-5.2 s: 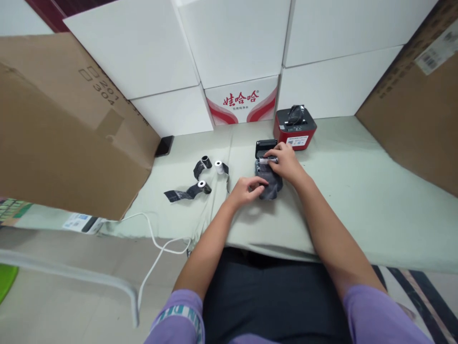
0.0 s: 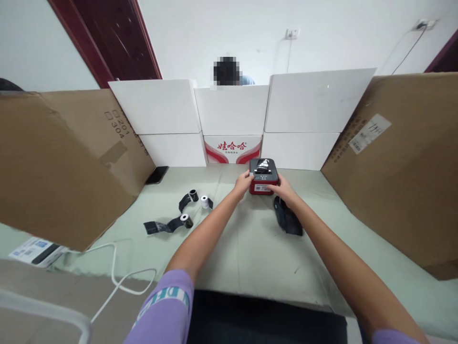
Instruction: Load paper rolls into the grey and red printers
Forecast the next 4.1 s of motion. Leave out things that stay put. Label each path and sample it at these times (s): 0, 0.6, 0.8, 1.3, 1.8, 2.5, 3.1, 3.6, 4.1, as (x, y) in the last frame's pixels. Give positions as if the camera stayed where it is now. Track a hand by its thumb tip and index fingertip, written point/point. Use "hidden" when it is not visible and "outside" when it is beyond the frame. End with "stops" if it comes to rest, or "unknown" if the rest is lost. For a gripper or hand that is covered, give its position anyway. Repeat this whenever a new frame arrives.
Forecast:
red printer with dark lid: (263, 177) (244, 190) (245, 191) (245, 193) stops
black paper roll with white end: hidden hidden hidden (244, 183) (242, 179) (213, 173) (210, 191) stops
white paper roll with dark tail: (205, 202) (205, 202) (205, 202) (205, 202) (205, 202) (205, 202) (205, 202) (211, 189) (247, 182)
right hand: (267, 186)/(268, 174) (255, 193)/(255, 188) (259, 196)/(256, 193) stops

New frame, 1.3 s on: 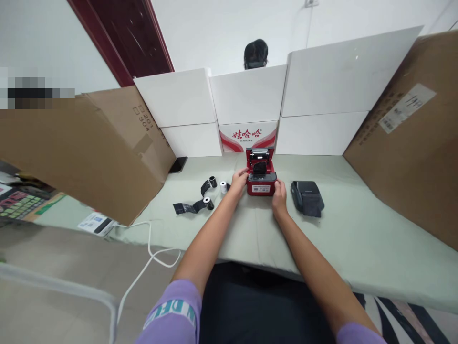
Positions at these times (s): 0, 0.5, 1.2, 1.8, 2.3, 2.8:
black paper roll with white end: (260, 169) (259, 165) (231, 159) (229, 175) stops
white paper roll with dark tail: (224, 187) (224, 187) (224, 187) (224, 187) (230, 174) (263, 168)
left hand: (249, 176)/(249, 169) (257, 167)/(257, 165) (231, 165)/(231, 153) (222, 174)/(221, 168) (233, 172)/(233, 164) (262, 172)/(268, 166)

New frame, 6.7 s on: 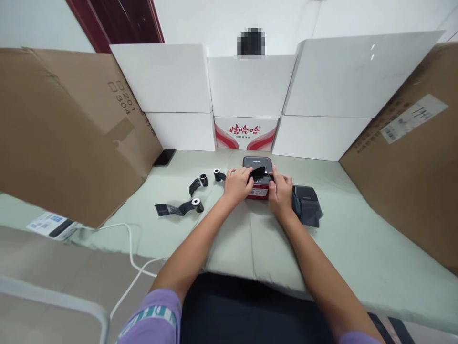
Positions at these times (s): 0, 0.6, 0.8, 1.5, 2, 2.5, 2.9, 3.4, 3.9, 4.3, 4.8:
grey portable printer: (306, 204) (306, 204) (306, 204) (306, 204) (304, 204) (257, 206) stops
red printer with dark lid: (258, 178) (257, 178) (258, 178) (290, 168) stops
left hand: (252, 177)/(254, 170) (251, 174)/(244, 167) (257, 179)/(250, 170) (291, 167)/(284, 161) (291, 221)/(291, 192) (251, 222)/(250, 193) (249, 221)/(248, 197) (248, 222)/(247, 196) (249, 220)/(247, 194) stops
right hand: (271, 182)/(272, 166) (260, 188)/(271, 172) (261, 187)/(267, 174) (293, 175)/(297, 166) (318, 193)/(306, 192) (269, 194)/(263, 190) (270, 201)/(269, 195) (270, 204)/(266, 198) stops

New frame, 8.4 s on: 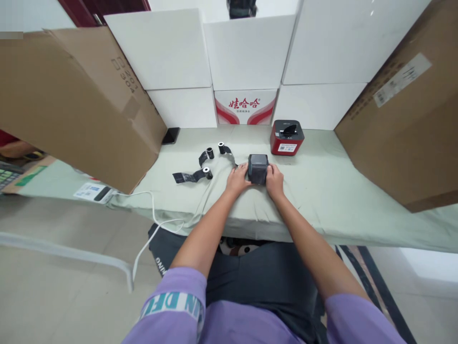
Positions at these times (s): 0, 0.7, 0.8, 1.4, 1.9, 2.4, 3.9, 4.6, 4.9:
right hand: (269, 165)/(265, 164) (270, 165)/(266, 164) (270, 165)/(266, 164) (270, 165)/(266, 164) (269, 166)/(265, 165) (270, 165)/(266, 164) (271, 169)/(265, 168) (264, 159)/(262, 152) (260, 150)/(261, 141)

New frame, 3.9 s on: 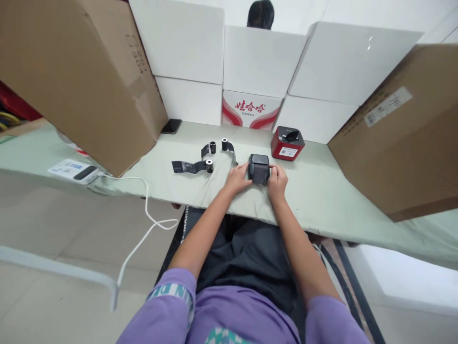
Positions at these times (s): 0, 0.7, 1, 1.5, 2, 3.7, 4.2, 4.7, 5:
pale paper roll with dark tail: hidden (258, 162) (258, 162) (259, 161) (259, 158) (228, 143) (227, 151) (228, 155) (228, 155)
right hand: (274, 168)/(268, 167) (269, 157)/(266, 152) (263, 150)/(265, 142) (265, 159)/(263, 159) (262, 160)/(263, 156) (227, 141)/(229, 141) (225, 150)/(228, 150) (224, 143)/(227, 142) (226, 141)/(222, 135)

